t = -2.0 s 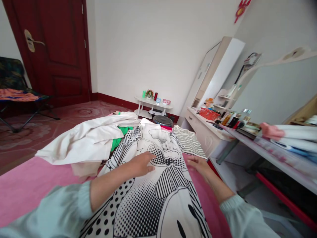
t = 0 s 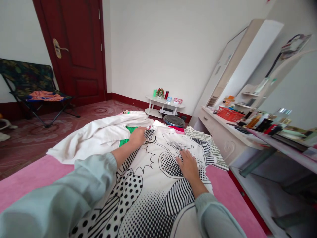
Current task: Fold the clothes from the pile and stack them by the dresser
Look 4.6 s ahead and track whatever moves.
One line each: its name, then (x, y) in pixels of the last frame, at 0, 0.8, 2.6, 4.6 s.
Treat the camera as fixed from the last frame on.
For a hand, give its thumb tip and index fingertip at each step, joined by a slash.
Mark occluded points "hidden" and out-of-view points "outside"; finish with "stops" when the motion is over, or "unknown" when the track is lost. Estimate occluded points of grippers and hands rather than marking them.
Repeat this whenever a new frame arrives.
black-and-white cartoon print T-shirt: (156, 175) (157, 177) (164, 171) (160, 197)
left hand: (143, 136)/(147, 130) (146, 133)/(149, 132) (157, 136)/(157, 123) unknown
right hand: (178, 157)/(180, 152) (179, 158)/(180, 152) (194, 140)/(199, 132) (229, 221)/(232, 232)

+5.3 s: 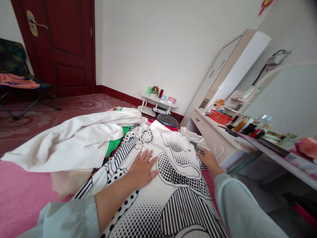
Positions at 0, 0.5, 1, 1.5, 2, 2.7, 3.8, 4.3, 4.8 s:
black-and-white cartoon print T-shirt: (161, 178) (162, 182) (159, 184) (160, 183) (160, 183) (158, 184) (151, 186) (152, 185) (152, 189)
right hand: (200, 152)/(200, 148) (191, 145)/(189, 142) (167, 142)/(170, 137) (178, 144)/(180, 141) (195, 147)/(194, 142) (171, 154)/(173, 146) (170, 156)/(173, 150) stops

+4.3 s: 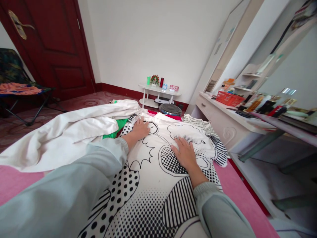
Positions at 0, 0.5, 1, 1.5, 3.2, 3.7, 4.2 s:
black-and-white cartoon print T-shirt: (156, 175) (155, 181) (155, 191) (149, 195) (148, 176) (165, 169) (168, 171)
right hand: (173, 145)/(175, 139) (174, 146)/(176, 140) (218, 192)/(217, 179) (234, 202)/(224, 199) (137, 120)/(138, 120) (166, 134)/(166, 136) (159, 127)/(163, 127)

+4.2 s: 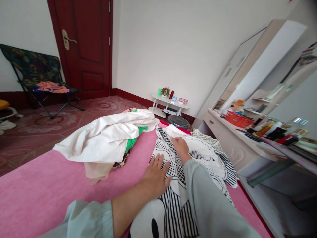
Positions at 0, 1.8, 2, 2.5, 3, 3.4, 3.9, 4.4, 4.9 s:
black-and-white cartoon print T-shirt: (178, 182) (181, 182) (181, 185) (182, 233) outside outside outside (207, 234) (189, 199)
left hand: (173, 177)/(170, 162) (172, 177)/(173, 164) (172, 178)/(173, 165) (172, 187)/(172, 169) outside unknown
right hand: (171, 138)/(175, 139) (178, 141)/(182, 143) (183, 146)/(183, 147) (181, 211)/(173, 200) outside outside unknown

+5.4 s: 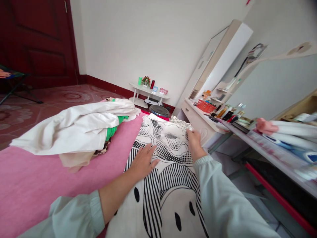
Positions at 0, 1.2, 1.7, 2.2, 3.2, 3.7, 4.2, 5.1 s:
black-and-white cartoon print T-shirt: (163, 172) (159, 178) (157, 176) (151, 169) (155, 161) (157, 161) (155, 162) (154, 160)
left hand: (158, 160)/(156, 146) (160, 139)/(155, 126) (162, 129)/(160, 124) (156, 122)/(154, 120) (168, 155)/(167, 151) (160, 141)/(162, 134) (142, 125)/(141, 120) (152, 130)/(152, 130)

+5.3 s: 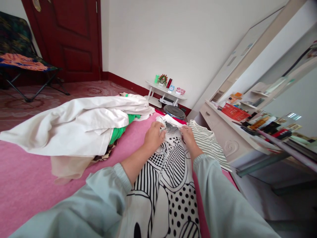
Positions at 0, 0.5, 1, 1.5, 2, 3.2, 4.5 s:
black-and-white cartoon print T-shirt: (166, 178) (167, 180) (167, 178) (164, 186) (163, 229) (170, 163) (164, 201)
left hand: (165, 131)/(165, 127) (163, 133)/(161, 132) (164, 128)/(164, 125) (168, 142)/(167, 132) (123, 209)/(144, 206) (162, 138)/(159, 137) outside/(142, 214)
right hand: (180, 128)/(181, 126) (173, 137)/(174, 135) (174, 132)/(173, 127) (166, 149)/(169, 138) outside (195, 150)/(194, 147) outside/(193, 221)

